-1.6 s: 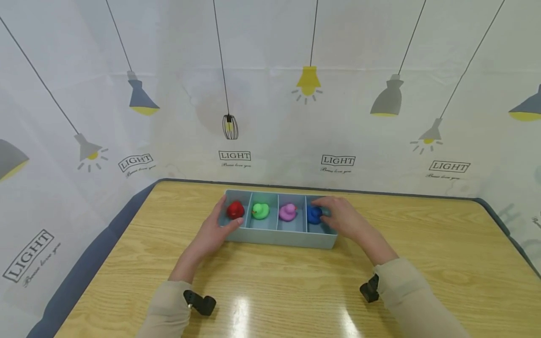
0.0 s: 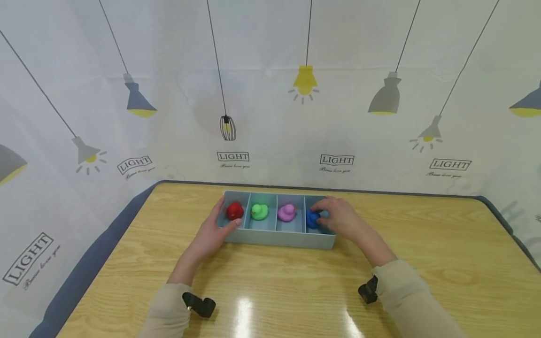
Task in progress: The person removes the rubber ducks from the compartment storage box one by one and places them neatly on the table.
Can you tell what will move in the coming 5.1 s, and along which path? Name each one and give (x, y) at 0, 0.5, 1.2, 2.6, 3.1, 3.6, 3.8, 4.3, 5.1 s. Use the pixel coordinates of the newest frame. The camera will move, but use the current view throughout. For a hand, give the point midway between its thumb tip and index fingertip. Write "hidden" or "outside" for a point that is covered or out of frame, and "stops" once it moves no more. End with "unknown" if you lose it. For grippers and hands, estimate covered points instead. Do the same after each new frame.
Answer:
blue rubber duck: (313, 219) (312, 219) (312, 220) (326, 204) (346, 210) (350, 219) (350, 223) (350, 231) (350, 233)
right hand: (313, 213) (312, 214) (313, 215) (328, 205) (346, 209) (350, 218) (349, 222) stops

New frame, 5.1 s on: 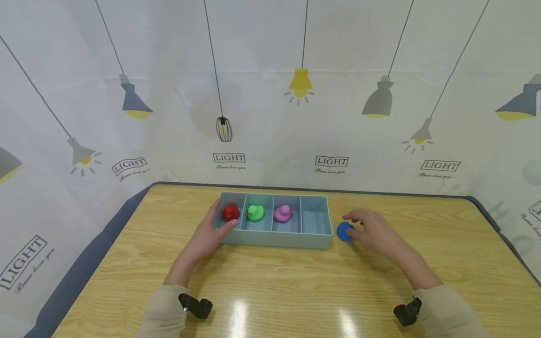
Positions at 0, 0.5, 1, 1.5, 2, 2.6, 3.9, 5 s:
right hand: (341, 222) (327, 210) (313, 211) (308, 213) (307, 215) stops

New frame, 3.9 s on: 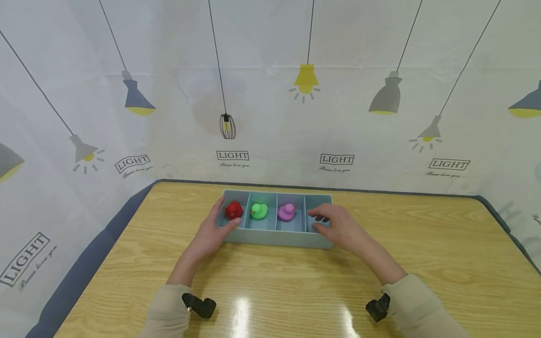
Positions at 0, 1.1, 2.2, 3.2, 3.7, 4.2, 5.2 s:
pink rubber duck: (287, 212) (287, 212) (287, 212) (287, 212) (286, 215) (286, 220) (305, 203)
right hand: (310, 217) (309, 218) (294, 214) (287, 208) (289, 210) (286, 216) (305, 203)

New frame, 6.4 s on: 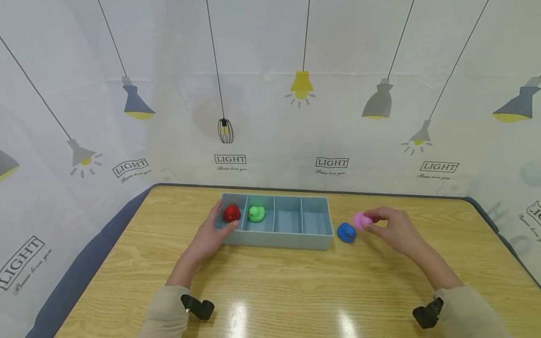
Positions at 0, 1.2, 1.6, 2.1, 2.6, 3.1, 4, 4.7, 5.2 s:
pink rubber duck: (363, 222) (371, 233) stops
right hand: (360, 219) (366, 228) (363, 220) (338, 209) (317, 208) (304, 210) (285, 212) (273, 209) (264, 210)

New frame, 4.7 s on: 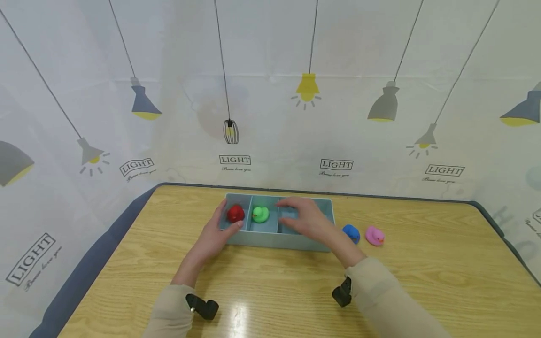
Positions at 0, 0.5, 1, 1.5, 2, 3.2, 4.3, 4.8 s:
green rubber duck: (260, 214) (260, 214) (260, 214) (260, 214) (260, 215) (260, 222) (276, 211) (305, 210)
right hand: (278, 210) (268, 210) (262, 208) (259, 210) (257, 212) (257, 217) (277, 209) (306, 208)

